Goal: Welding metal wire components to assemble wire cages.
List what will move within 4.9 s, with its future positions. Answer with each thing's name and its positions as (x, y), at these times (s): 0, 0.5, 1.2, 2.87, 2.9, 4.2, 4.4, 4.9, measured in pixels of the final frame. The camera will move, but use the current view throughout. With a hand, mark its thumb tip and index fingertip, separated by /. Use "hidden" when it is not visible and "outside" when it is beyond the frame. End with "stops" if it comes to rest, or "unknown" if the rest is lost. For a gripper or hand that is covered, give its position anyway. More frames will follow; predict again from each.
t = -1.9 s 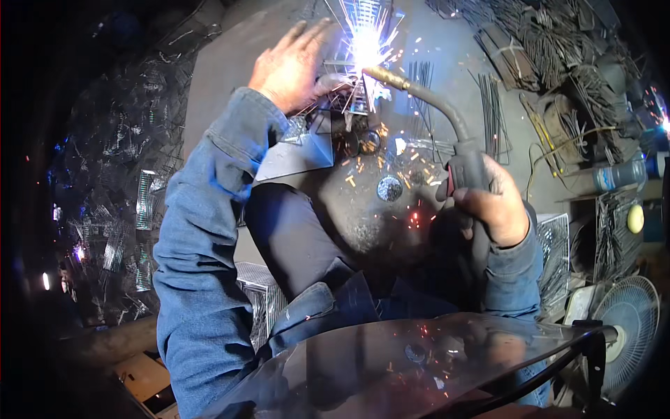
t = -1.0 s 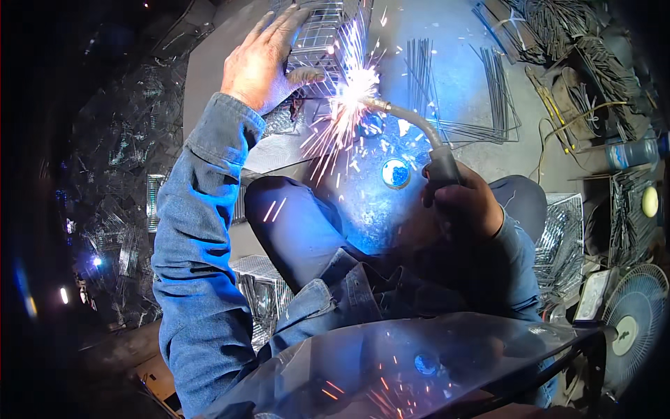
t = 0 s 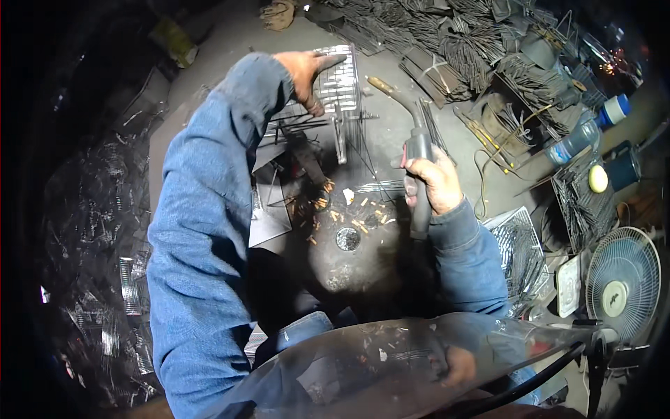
welding torch: (420, 141) (407, 142) (405, 144) (411, 137) (411, 137) (412, 136) (437, 140) (389, 154)
long wire cage: (309, 84) (317, 82) (307, 80) (264, 97) (264, 94) (260, 102) (268, 96) outside
left hand: (311, 116)/(342, 54) (326, 95)/(357, 50) (333, 88)/(349, 51) (312, 82)/(322, 52) (311, 81)/(322, 52) (310, 83)/(321, 58) (310, 107)/(306, 60) outside
right hand: (413, 164)/(408, 153) (396, 170)/(403, 153) (394, 173)/(400, 153) (402, 157)/(396, 150) (402, 157)/(396, 150) (402, 160)/(401, 152) (431, 153)/(424, 149) (391, 158)/(387, 160)

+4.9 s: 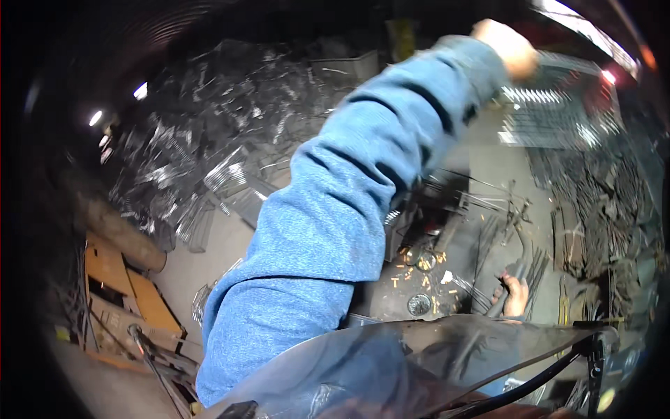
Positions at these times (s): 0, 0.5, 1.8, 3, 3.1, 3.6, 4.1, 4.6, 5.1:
welding torch: (513, 272) (520, 280) (420, 335) hidden hidden (400, 347) stops
long wire cage: (544, 100) (200, 35) hidden hidden hidden hidden hidden hidden hidden
long wire cage: hidden hidden (239, 173) (479, 157) (478, 160) (470, 167) stops
left hand: (514, 67)/(513, 67) (162, 29)/(121, 32) (238, 196)/(242, 189) (422, 128)/(420, 134) (422, 136)/(417, 140) (439, 184)/(432, 180) (290, 257)/(293, 260) (241, 337)/(237, 330) (221, 319)/(222, 317)
right hand: (510, 276)/(505, 276) (519, 282)/(518, 278) (421, 351)/(422, 345) (551, 168)/(549, 176) (551, 172)/(549, 179) (534, 187)/(540, 192) (466, 233)/(479, 226) (518, 221)/(532, 216) (523, 218)/(533, 214)

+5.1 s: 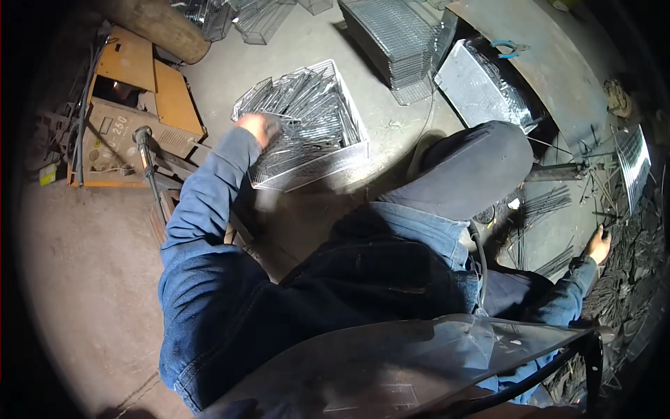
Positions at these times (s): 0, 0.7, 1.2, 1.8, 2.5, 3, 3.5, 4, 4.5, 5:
welding torch: (478, 249) (478, 249) hidden hidden hidden hidden hidden hidden (561, 280) (601, 295)
long wire cage: (628, 168) (628, 168) (622, 175) (620, 174) (618, 173) stops
small wire mesh end panel: (270, 128) (585, 184) (595, 202) (594, 200) (594, 194) stops
left hand: (277, 128)/(278, 125) (597, 148)/(592, 139) (601, 209)/(629, 198) (598, 208)/(624, 199) (593, 197)/(625, 193) (597, 194)/(627, 189) (594, 197)/(622, 192) (595, 195)/(622, 187) (597, 192)/(622, 187) (595, 188)/(622, 183)
right hand: (602, 226)/(606, 230) (582, 217)/(580, 216) (594, 216)/(592, 217) (588, 214)/(584, 219) (588, 207)/(586, 209) (589, 203)/(586, 207) (590, 208)/(589, 208) (522, 210)/(523, 215) (520, 282)/(541, 264) (569, 302)/(571, 288)

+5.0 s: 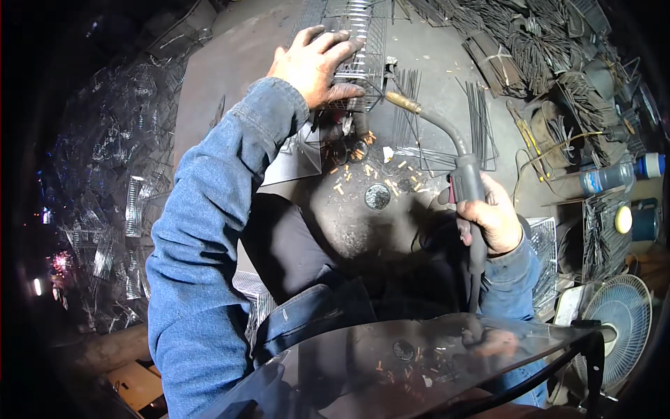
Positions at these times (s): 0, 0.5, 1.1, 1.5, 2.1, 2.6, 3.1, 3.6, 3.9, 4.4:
welding torch: (468, 173) (465, 174) (463, 174) (458, 172) (453, 171) (487, 150) (475, 121) (476, 121) (462, 124) (437, 110)
long wire cage: (351, 44) (350, 51) (351, 50) (346, 45) (347, 41) (350, 34) (346, 21) (345, 21) (348, 20) (352, 28)
small wire mesh end panel: (356, 90) (352, 94) (351, 94) (352, 89) (369, 83) (383, 79) (425, 45) (421, 45) (420, 51) (415, 67)
rotating metal rod jig: (372, 78) (372, 78) (372, 78) (372, 78) (383, 78) (391, 79) (385, 69) (386, 68) (386, 68) (372, 73)
left hand: (351, 91)/(355, 40) (354, 92)/(355, 43) (352, 91)/(352, 43) (354, 92)/(355, 40) (352, 92)/(352, 52) (381, 93)/(377, 35) (397, 55)/(432, 14) (401, 55)/(440, 25) (388, 59)/(435, 30) (370, 78)/(431, 49)
right hand: (468, 204)/(460, 181) (464, 210)/(452, 183) (460, 211)/(450, 184) (453, 219)/(446, 186) (448, 217)/(440, 183) (479, 184)/(473, 163) (469, 144)/(463, 127) (468, 143)/(460, 132) (455, 132)/(456, 121) (433, 104)/(429, 103)

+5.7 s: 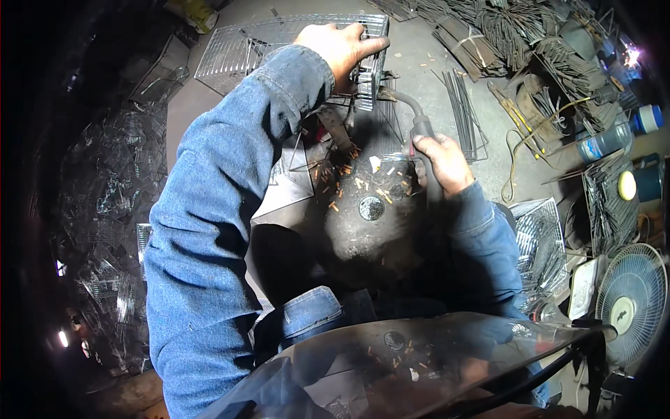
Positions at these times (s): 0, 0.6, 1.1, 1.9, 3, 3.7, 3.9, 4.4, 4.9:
welding torch: (422, 128) (424, 124) (422, 120) (434, 102) hidden hidden hidden hidden hidden
small wire mesh end panel: (371, 68) (370, 64) (371, 63) (376, 53) (371, 62) (369, 65) (371, 65) (369, 63) (376, 55)
rotating metal rod jig: (337, 96) (347, 81) stops
left hand: (347, 79)/(387, 40) (346, 77)/(389, 43) (344, 79)/(383, 44) (351, 59)/(381, 29) (342, 81)/(378, 29) (349, 87)/(373, 28) (355, 84)/(376, 27) (358, 85)/(385, 37) (372, 72)/(387, 24)
right hand: (421, 137)/(418, 143) (429, 133)/(415, 136) (422, 129)/(412, 137) (440, 102)/(426, 107) (388, 148)/(381, 142) (381, 95)/(381, 104) (382, 96)/(382, 102) (383, 93)/(380, 99) (368, 165)/(388, 164)

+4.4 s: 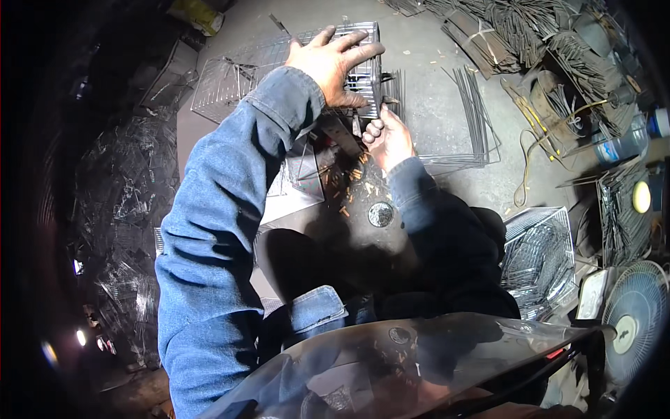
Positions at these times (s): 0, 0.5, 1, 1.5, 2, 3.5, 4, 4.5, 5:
welding torch: hidden hidden hidden (458, 148) (441, 145) (429, 153) (429, 155) (423, 158) (437, 145)
long wire cage: (285, 71) (285, 68) (283, 72) (284, 72) (284, 73) (282, 78) (285, 76) (285, 75) (271, 61)
small wire mesh end panel: (366, 75) (372, 67) (378, 59) (378, 59) (378, 59) (374, 60) (376, 60) (376, 58) (356, 37)
rotating metal rod jig: (340, 100) (340, 100) (340, 100) (340, 100) (340, 100) (340, 100) (340, 100) (340, 100) (314, 88)
left hand: (355, 101)/(380, 48) (369, 86)/(383, 32) (374, 78)/(379, 25) unknown
right hand: (384, 105)/(381, 112) (374, 176)/(395, 172) (405, 217)/(410, 203) (440, 180)/(441, 153) (428, 179)/(427, 162) (423, 170)/(413, 174) (417, 175)/(406, 172) (411, 181)/(409, 168) (427, 167)/(427, 163)

